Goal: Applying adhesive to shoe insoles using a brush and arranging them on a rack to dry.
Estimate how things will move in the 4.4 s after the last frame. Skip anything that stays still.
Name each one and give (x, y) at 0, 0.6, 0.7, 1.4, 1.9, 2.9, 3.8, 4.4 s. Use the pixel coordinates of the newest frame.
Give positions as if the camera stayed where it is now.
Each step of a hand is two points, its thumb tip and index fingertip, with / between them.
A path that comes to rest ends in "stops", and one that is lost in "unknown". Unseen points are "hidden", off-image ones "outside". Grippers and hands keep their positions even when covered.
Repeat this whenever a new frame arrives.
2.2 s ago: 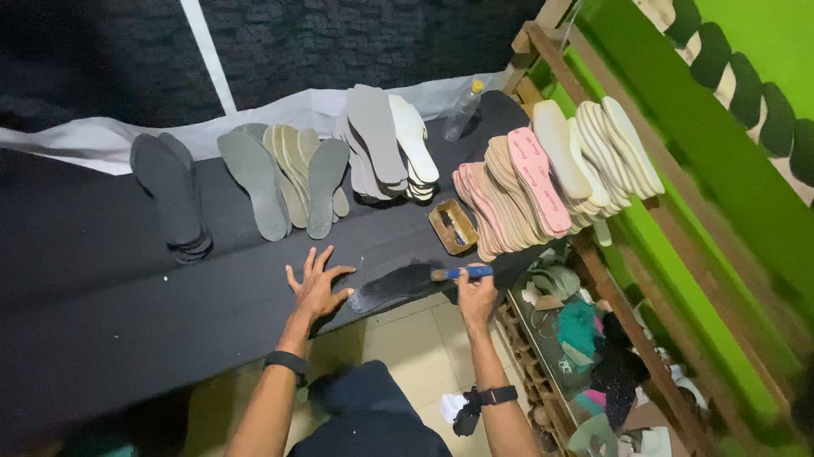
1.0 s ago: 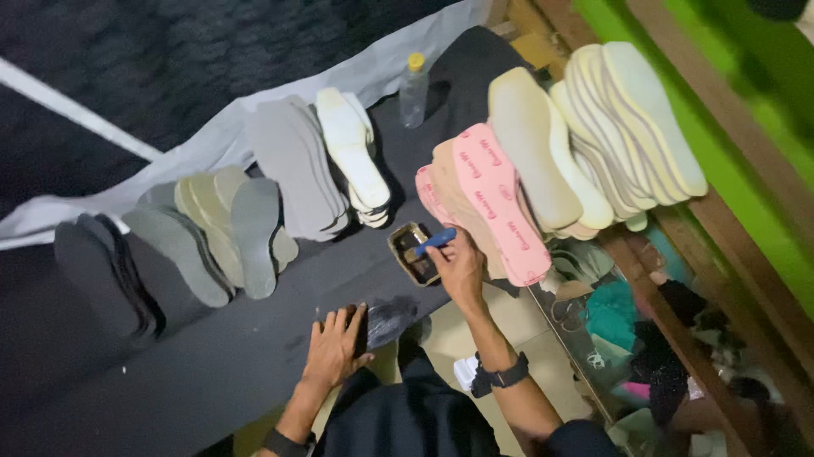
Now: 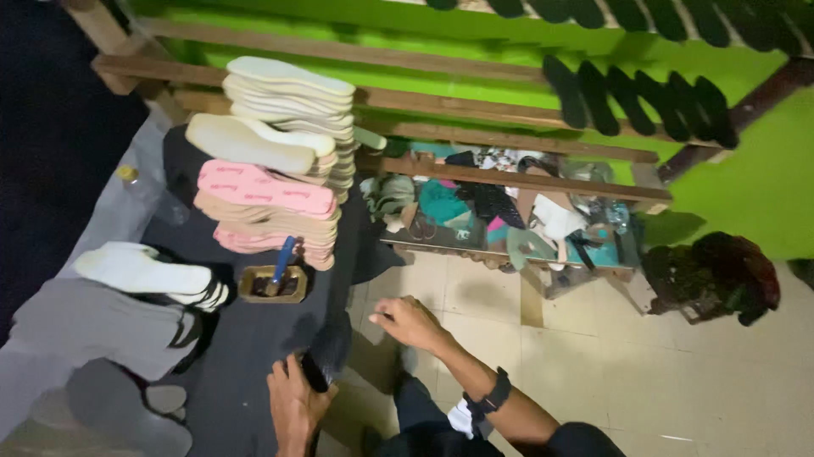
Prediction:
black insole: (326, 354) (472, 277) (504, 250) (592, 167) (569, 115) (548, 127) (561, 106) (562, 104)
left hand: (334, 391)/(295, 356) (464, 308)/(443, 269) (499, 278)/(482, 243) (594, 177)/(570, 151) (548, 127)/(545, 102) (525, 139)/(519, 129) (549, 110)/(527, 104) (545, 113)/(530, 114)
right hand: (373, 319)/(379, 310) (485, 280)/(480, 280) (516, 261)/(507, 256) (574, 214)/(584, 183) (564, 145)/(571, 121) (608, 121)/(616, 114) (609, 145)/(618, 128) (617, 147)/(621, 139)

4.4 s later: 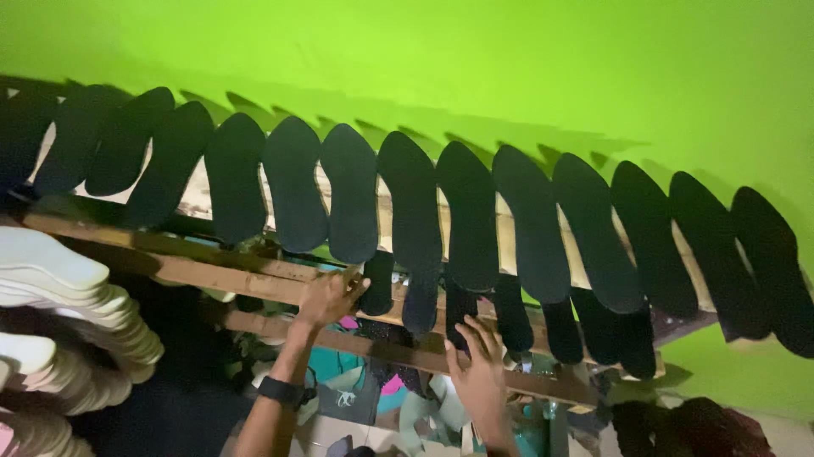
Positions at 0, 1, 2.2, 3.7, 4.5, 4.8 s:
black insole: (376, 278) (362, 287) hidden hidden hidden hidden
left hand: (366, 281)/(358, 275) outside outside outside outside outside
right hand: (450, 343)/(461, 328) (353, 423)/(355, 408) outside unknown

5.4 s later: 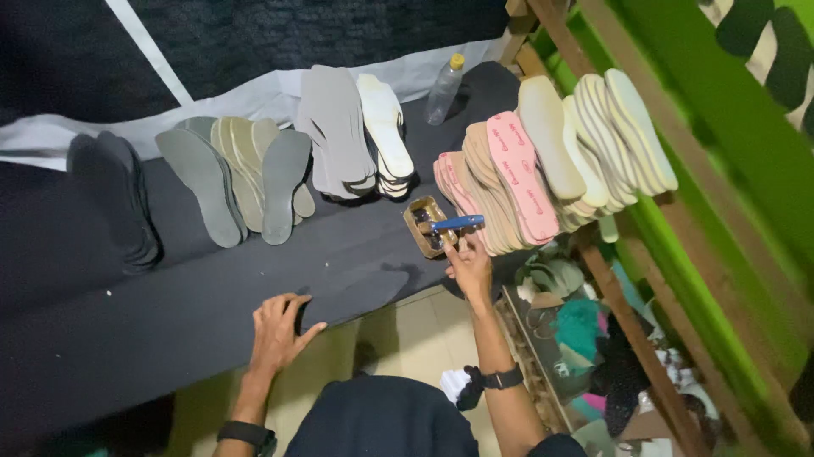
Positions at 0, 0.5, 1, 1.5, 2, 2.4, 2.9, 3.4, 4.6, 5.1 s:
blue-handled glue brush: (453, 225) (455, 222) (450, 216) (452, 219) (458, 224) (466, 221) (417, 254) (394, 265) (394, 255) (386, 260)
right hand: (448, 247)/(464, 236) (455, 216)/(458, 214) (451, 210)/(457, 206) (456, 215)/(460, 209) (453, 219)/(463, 217) (462, 220)/(471, 214) (415, 253)/(417, 242) (389, 265)/(394, 258) (391, 252)/(393, 246) (382, 259)/(386, 254)

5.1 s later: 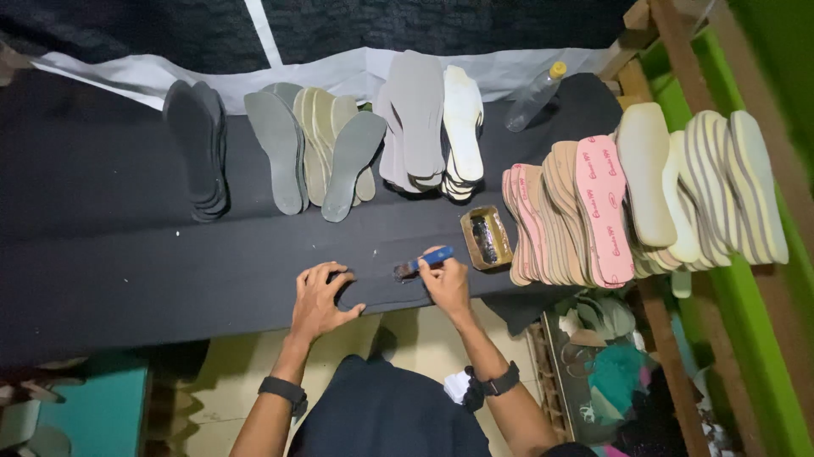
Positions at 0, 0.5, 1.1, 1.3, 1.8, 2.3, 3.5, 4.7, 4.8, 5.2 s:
blue-handled glue brush: (425, 261) (465, 265) (467, 268) (462, 270) (420, 273) (437, 271) (437, 277) (450, 280) (435, 286) (467, 276)
right hand: (421, 261)/(426, 256) (460, 261)/(465, 256) (463, 264)/(469, 259) (455, 268)/(461, 263) (413, 274)/(417, 268) (432, 270)/(437, 264) (432, 277)/(436, 271) (444, 280)/(447, 274) (430, 287)/(432, 282) (462, 277)/(466, 272)

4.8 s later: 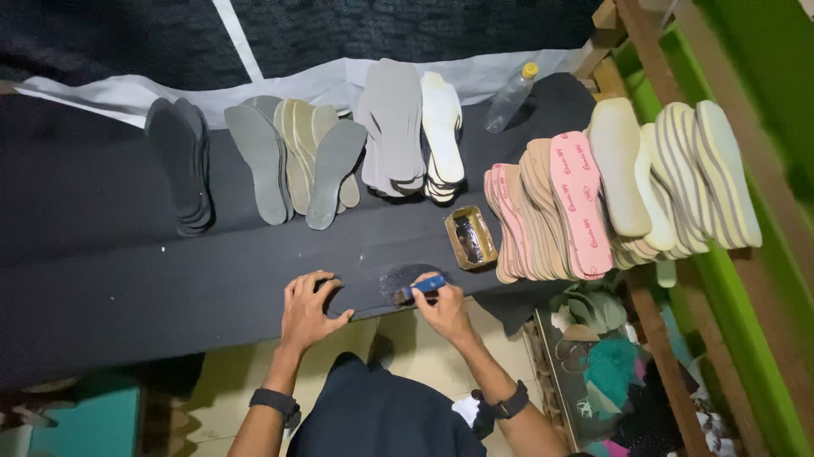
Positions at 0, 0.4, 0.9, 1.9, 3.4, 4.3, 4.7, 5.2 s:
blue-handled glue brush: (421, 288) (452, 276) (463, 269) (459, 266) (494, 229) (411, 281) (371, 288) (366, 292)
black insole: (382, 287) (384, 286) (383, 286) (385, 287) (387, 289) (366, 294) (368, 297) (374, 302)
left hand: (350, 313)/(338, 285) (350, 313)/(338, 285) (350, 313)/(337, 285) (350, 316)/(338, 286) (345, 317)/(336, 286) (330, 320)/(325, 297) (328, 318)/(324, 295) (333, 321)/(297, 282)
right hand: (416, 289)/(418, 284) (447, 277)/(451, 272) (458, 269)/(463, 264) (455, 265)/(460, 262) (490, 226)/(498, 224) (409, 279)/(416, 275) (366, 288)/(373, 282) (361, 291)/(368, 285)

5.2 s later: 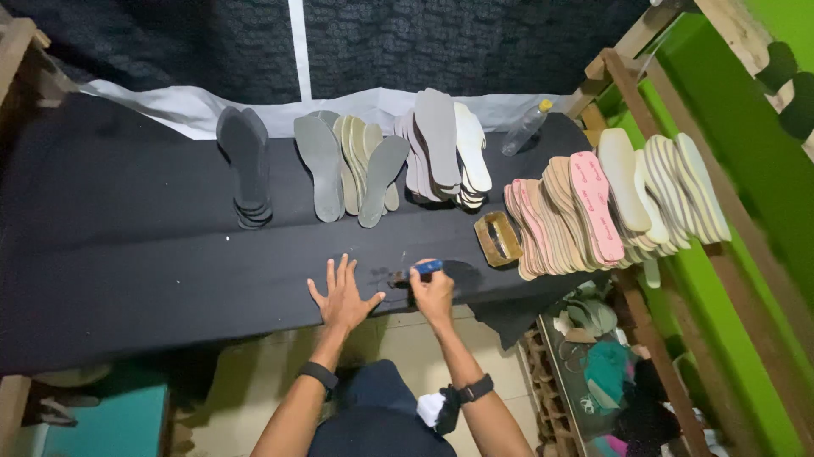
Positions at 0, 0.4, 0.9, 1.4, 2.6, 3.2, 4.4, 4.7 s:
blue-handled glue brush: (417, 270) (453, 268) (444, 269) (412, 271) (406, 270) (417, 277) (442, 284) (450, 284)
right hand: (413, 269)/(418, 265) (450, 266)/(456, 265) (441, 266)/(446, 266) (409, 269)/(415, 265) (403, 268)/(409, 265) (415, 274)/(421, 272) (437, 281)/(442, 280) (447, 284)/(451, 282)

